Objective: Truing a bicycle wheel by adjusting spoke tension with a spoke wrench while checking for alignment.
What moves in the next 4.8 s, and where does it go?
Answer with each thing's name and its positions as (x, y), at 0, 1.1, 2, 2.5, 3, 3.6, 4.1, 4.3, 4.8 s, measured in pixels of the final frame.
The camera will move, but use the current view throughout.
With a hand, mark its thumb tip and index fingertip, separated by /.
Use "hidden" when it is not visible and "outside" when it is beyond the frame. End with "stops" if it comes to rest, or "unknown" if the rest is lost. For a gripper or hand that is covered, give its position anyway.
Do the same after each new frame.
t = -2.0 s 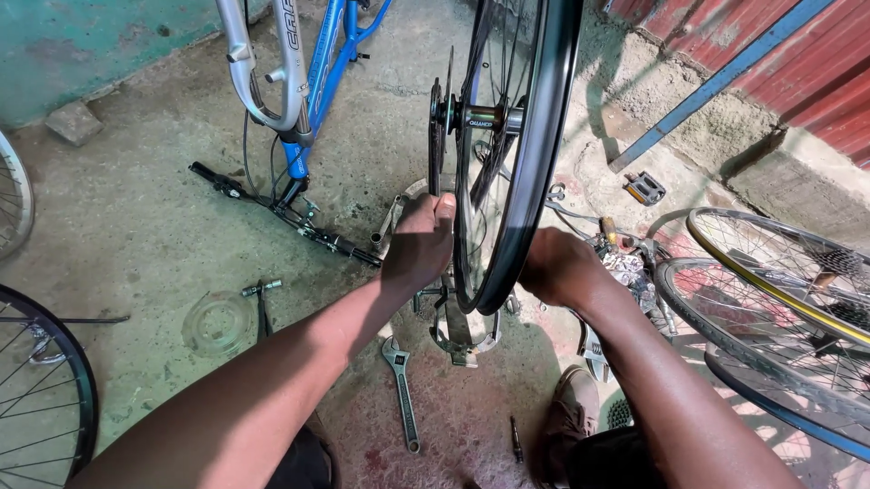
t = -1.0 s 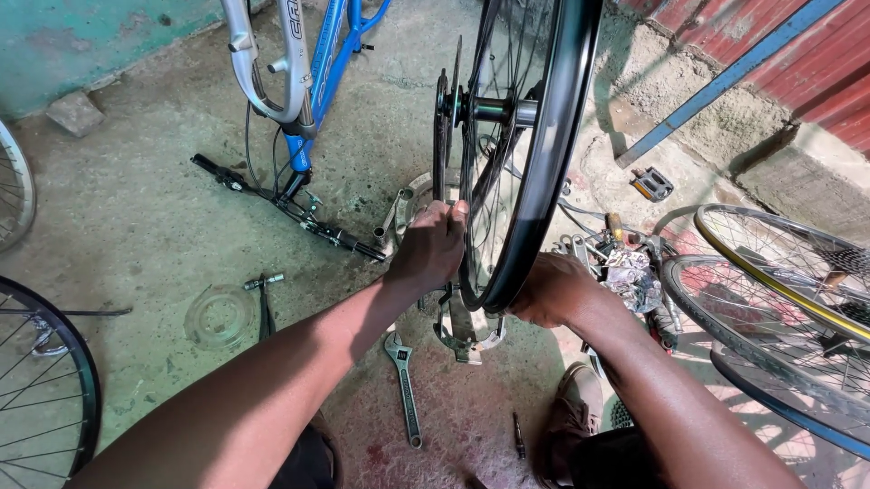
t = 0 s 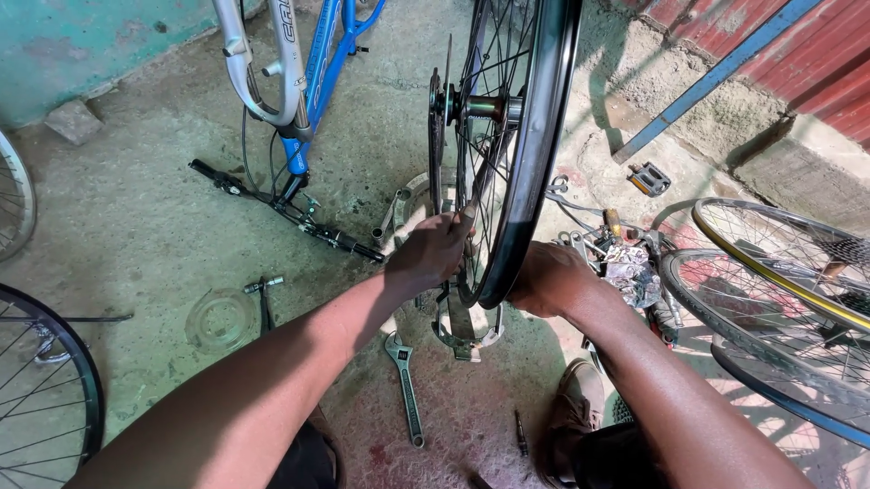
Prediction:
left hand: (481, 252)/(462, 230) (465, 215)/(462, 247) (467, 215)/(465, 241) (468, 205)/(467, 239) (461, 205)/(463, 239) (467, 203)/(463, 242) (477, 207)/(475, 250) (474, 198)/(475, 241) (471, 192)/(468, 240)
right hand: (514, 293)/(525, 284) (502, 298)/(510, 280) (489, 292)/(500, 278) (480, 294)/(492, 284) (491, 297)/(503, 290) (488, 294)/(503, 291) (510, 298)/(540, 299) (491, 297)/(536, 296) (502, 283)/(521, 293)

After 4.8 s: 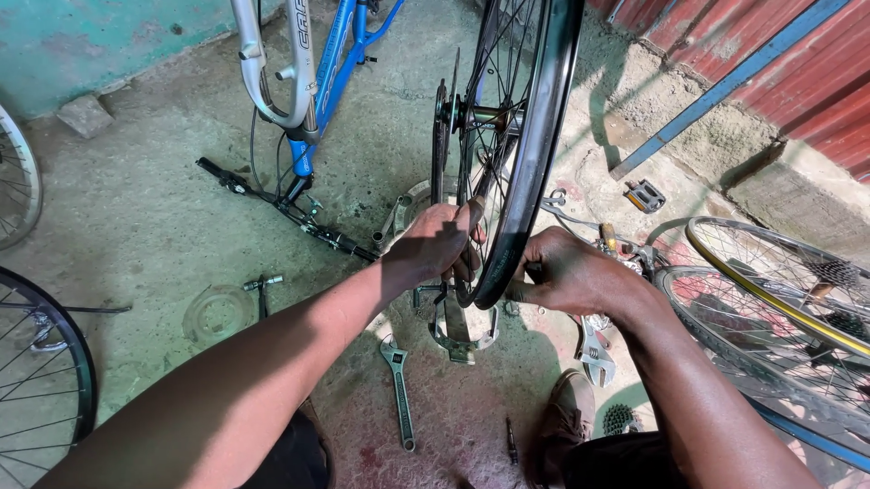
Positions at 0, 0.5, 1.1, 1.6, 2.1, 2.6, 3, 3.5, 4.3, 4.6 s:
left hand: (475, 199)/(470, 246) (450, 132)/(482, 149) (443, 203)/(455, 195) (439, 208)/(448, 202) (450, 213)/(455, 221) (449, 205)/(452, 217) (459, 209)/(467, 222) (449, 168)/(480, 195) (439, 220)/(447, 230) (446, 229)/(458, 242)
right hand: (502, 287)/(519, 297) (520, 279)/(515, 278) (532, 266)/(528, 271) (540, 271)/(537, 275) (543, 284)/(543, 289) (535, 310)/(550, 296) (522, 313)/(537, 293) (528, 302)/(542, 298) (525, 293)/(535, 288) (523, 294)/(531, 290)

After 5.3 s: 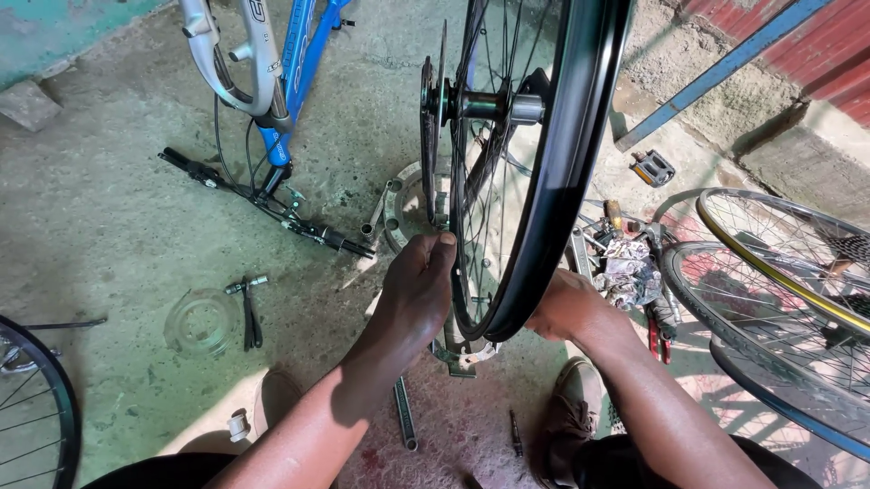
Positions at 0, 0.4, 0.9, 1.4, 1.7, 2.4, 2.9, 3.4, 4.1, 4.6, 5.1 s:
left hand: (441, 233)/(453, 246) (446, 234)/(454, 248) (452, 238)/(467, 259) (440, 205)/(466, 218) (451, 227)/(460, 238) (416, 196)/(448, 205) (434, 218)/(448, 238) (449, 222)/(467, 247) (452, 208)/(498, 232) (424, 207)/(462, 225) (435, 225)/(451, 238)
right hand: (524, 300)/(533, 296) (518, 300)/(525, 298) (531, 299)/(539, 299) (560, 307)/(565, 311) (548, 311)/(559, 309) (535, 319)/(544, 317) (530, 318)/(538, 315) (526, 313)/(535, 309) (541, 322)/(551, 316) (536, 323)/(547, 316) (533, 323)/(544, 314)

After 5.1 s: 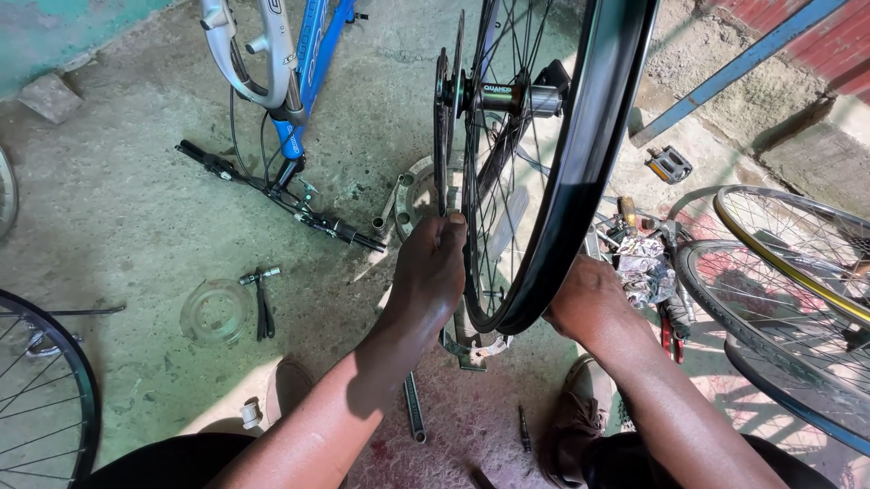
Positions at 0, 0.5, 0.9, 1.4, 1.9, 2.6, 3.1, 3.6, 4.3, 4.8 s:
left hand: (449, 218)/(464, 232) (462, 219)/(475, 243) (446, 205)/(470, 230) (460, 218)/(495, 265) (427, 195)/(454, 210) (459, 215)/(475, 238) (486, 211)/(493, 240) (468, 246)/(482, 252) (458, 217)/(479, 232) (450, 217)/(461, 224)
right hand: (545, 318)/(557, 310) (545, 318)/(558, 309) (546, 321)/(559, 310) (548, 321)/(569, 305) (549, 321)/(567, 306) (547, 324)/(564, 311) (541, 331)/(560, 312) (543, 342)/(554, 301) (547, 339)/(539, 308) (542, 326)/(543, 326)

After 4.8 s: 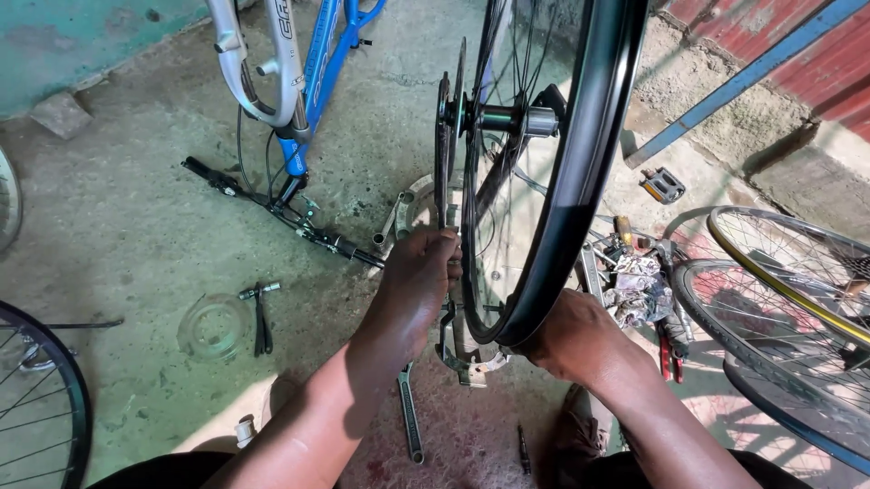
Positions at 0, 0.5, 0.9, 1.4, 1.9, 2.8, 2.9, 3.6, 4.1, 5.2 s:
small spoke wrench: hidden hidden hidden hidden hidden (575, 234) (560, 245) (551, 251) hidden hidden
left hand: (451, 232)/(462, 240) (454, 238)/(465, 253) (461, 238)/(471, 250) (465, 232)/(469, 250) (469, 220)/(461, 227) (470, 215)/(463, 232) (468, 219)/(467, 238) (474, 220)/(484, 248) (475, 229)/(485, 251) (462, 230)/(457, 243)
right hand: (541, 341)/(542, 342) (527, 329)/(530, 349) (565, 368)/(552, 333) (541, 347)/(537, 345) (525, 386)/(524, 390) (563, 225)/(542, 231) (527, 222)/(521, 246) (508, 234)/(519, 259) (502, 245)/(508, 262) (550, 223)/(530, 218)

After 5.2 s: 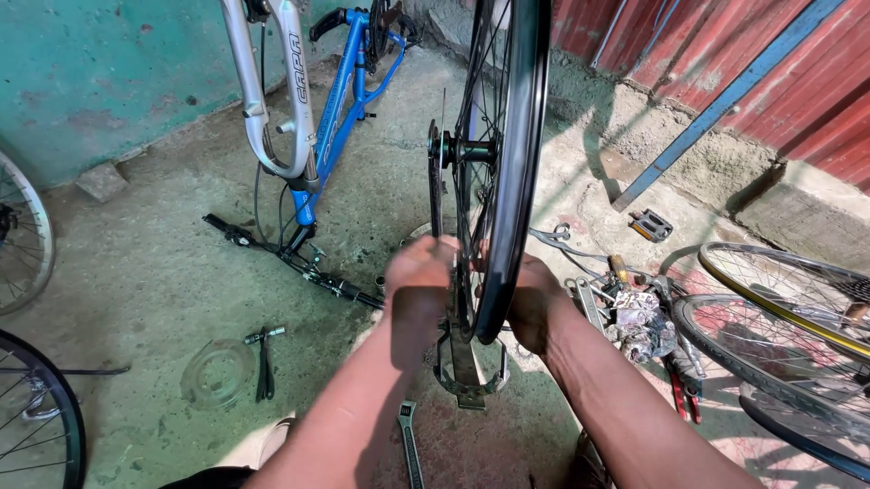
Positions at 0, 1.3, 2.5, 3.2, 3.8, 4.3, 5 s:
left hand: (446, 244)/(445, 261) (463, 236)/(448, 264) (467, 230)/(469, 280) (472, 230)/(470, 273) (447, 242)/(473, 274) (448, 247)/(458, 274) (475, 227)/(469, 262)
right hand: (522, 228)/(506, 228) (484, 260)/(478, 263) (469, 233)/(478, 253) (467, 249)/(473, 267) (492, 236)/(496, 260) (486, 230)/(484, 253) (487, 245)/(491, 254)

